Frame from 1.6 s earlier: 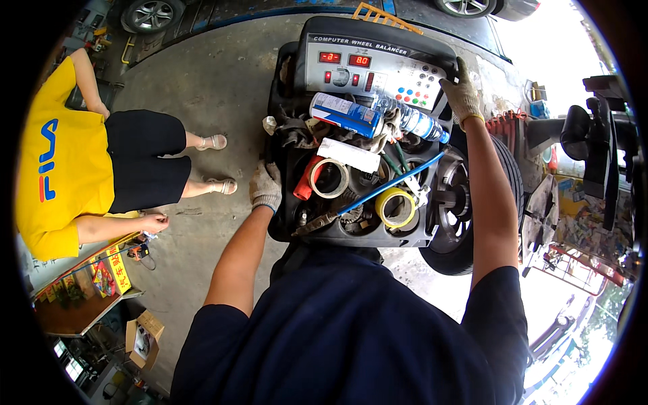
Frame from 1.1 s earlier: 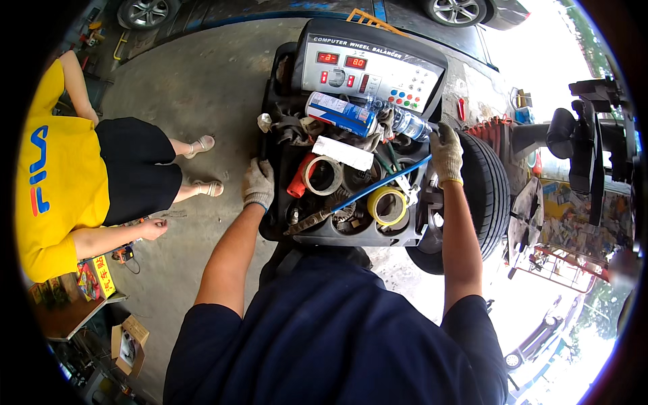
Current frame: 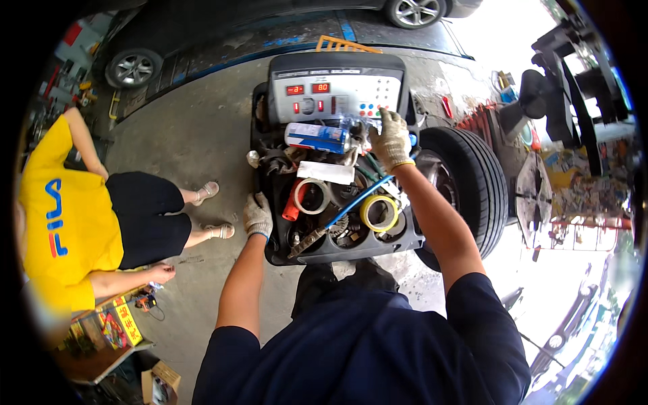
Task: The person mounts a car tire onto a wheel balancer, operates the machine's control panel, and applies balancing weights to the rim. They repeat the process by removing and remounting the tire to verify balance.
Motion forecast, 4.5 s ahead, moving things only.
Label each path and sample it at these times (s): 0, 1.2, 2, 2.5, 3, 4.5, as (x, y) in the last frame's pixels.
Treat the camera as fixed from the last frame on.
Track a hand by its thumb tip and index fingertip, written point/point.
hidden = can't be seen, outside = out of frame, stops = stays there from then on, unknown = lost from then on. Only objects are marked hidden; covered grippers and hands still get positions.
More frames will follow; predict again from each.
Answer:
car wheel with black tire and silver alloy rim: (461, 194) (486, 212) (461, 205) (452, 205) stops
left hand: (262, 192)/(256, 195) (502, 217)/(501, 194) (473, 134)/(463, 126) (458, 109)/(448, 109) (462, 117)/(451, 112) (453, 111)/(444, 109)
right hand: (373, 132)/(383, 113) (484, 263)/(484, 247) (485, 266)/(485, 247) (491, 260)/(489, 243) (490, 262)/(488, 244) (496, 250)/(493, 234)

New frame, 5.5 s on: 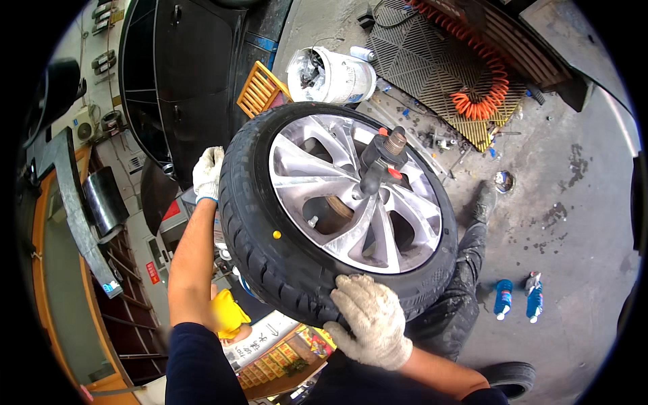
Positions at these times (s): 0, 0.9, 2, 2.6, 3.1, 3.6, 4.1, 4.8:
car wheel with black tire and silver alloy rim: (334, 211) (352, 195) stops
left hand: (219, 150)/(219, 152) (267, 290)/(268, 288) (281, 274)/(276, 270) stops
right hand: (335, 326)/(338, 293) (222, 256)/(213, 238) (221, 193)/(215, 172) (223, 192)/(216, 170) (223, 194)/(218, 171) (225, 188)/(222, 164) (232, 194)/(226, 172) (238, 181)/(242, 162)

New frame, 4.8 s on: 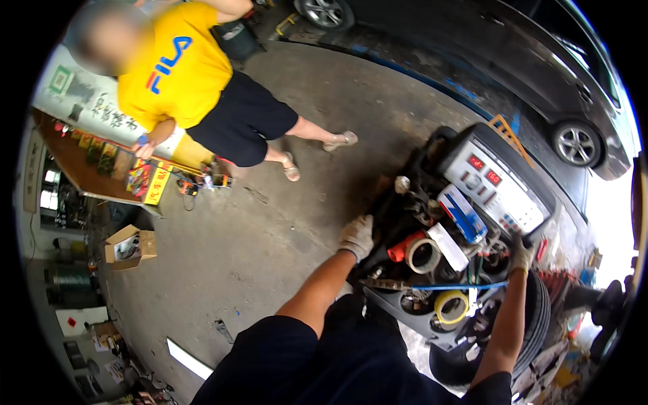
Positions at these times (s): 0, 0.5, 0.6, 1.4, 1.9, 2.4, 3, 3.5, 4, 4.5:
left hand: (368, 229)/(367, 222) (371, 228)/(368, 219) (367, 228)/(367, 219) (332, 230)/(322, 221) (306, 251)/(299, 251) (317, 254)/(314, 261) (324, 272)/(319, 277) (321, 289)/(315, 289) (304, 294)/(296, 293) (285, 282)/(281, 286)
right hand: (515, 233)/(522, 236) (514, 232)/(525, 241) (512, 232)/(525, 241) (456, 338)/(456, 336) (414, 356)/(411, 362) (407, 355)/(401, 358) (384, 369)/(379, 370) (378, 375)/(374, 374) (372, 376)/(368, 376) (361, 356)/(358, 356)

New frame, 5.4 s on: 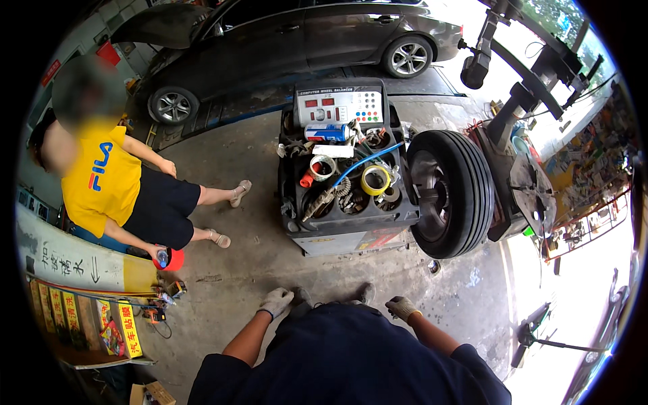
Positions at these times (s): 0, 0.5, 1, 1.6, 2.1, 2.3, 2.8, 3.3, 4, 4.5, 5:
left hand: (289, 294)/(284, 296) (274, 280)/(270, 272) (309, 318)/(306, 313) (318, 319)/(310, 315) (319, 322)/(312, 318) (321, 321)/(313, 317) (304, 329)/(302, 325) (306, 323)/(302, 317) (231, 228)/(210, 214) (277, 304)/(271, 301) (296, 355)/(292, 359)
right hand: (384, 305)/(386, 308) (394, 324)/(392, 324) (396, 325)/(392, 320) (393, 320)/(389, 318) (394, 325)/(393, 320) (399, 322)/(396, 316) (400, 292)/(398, 287) (393, 298)/(392, 295) (393, 288)/(393, 288) (392, 286)/(388, 282) (388, 286)/(386, 283)

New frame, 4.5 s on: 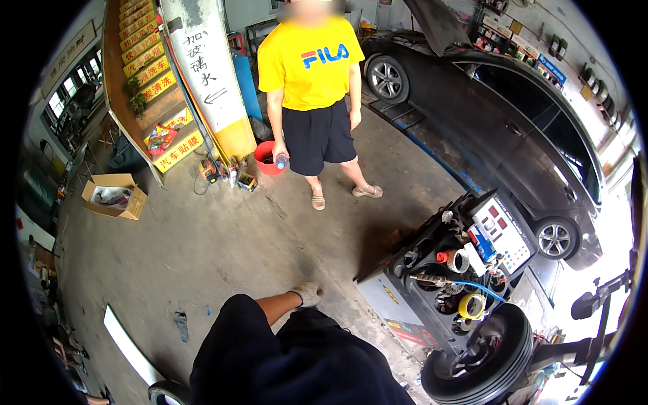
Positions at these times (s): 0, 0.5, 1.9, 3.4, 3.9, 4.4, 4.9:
left hand: (323, 297)/(319, 289) (276, 332)/(269, 328) (302, 302)/(296, 298) (309, 311)/(304, 305) stops
right hand: (383, 372)/(384, 366) (381, 368)/(381, 365) (370, 381)/(367, 380) (372, 384)/(371, 382) (371, 383)/(371, 381) (375, 383)/(374, 382) (370, 381)/(369, 380)

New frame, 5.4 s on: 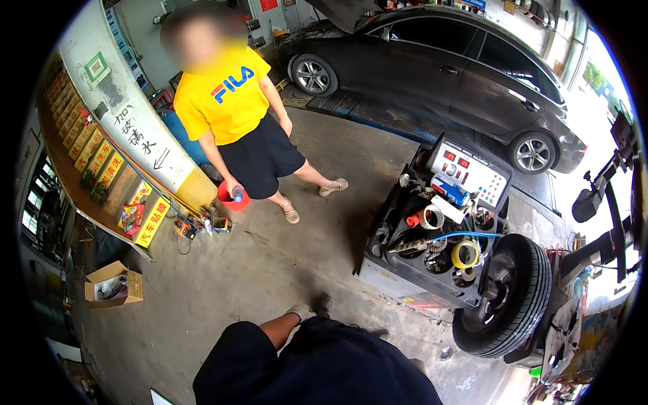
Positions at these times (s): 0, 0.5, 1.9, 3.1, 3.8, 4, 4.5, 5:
left hand: (315, 314)/(309, 313) (314, 317)/(309, 316) (320, 308)/(314, 305) (320, 311)/(315, 309) (336, 313)/(327, 310) (329, 316)/(321, 315) (345, 305)/(338, 307) (366, 301)/(359, 305)
right hand: (401, 359)/(399, 360) (401, 362)/(401, 361) (403, 356)/(401, 357) (403, 362)/(403, 363) (410, 374)/(409, 375) (413, 374)/(409, 376) (472, 338)/(469, 337) (535, 313)/(545, 312)

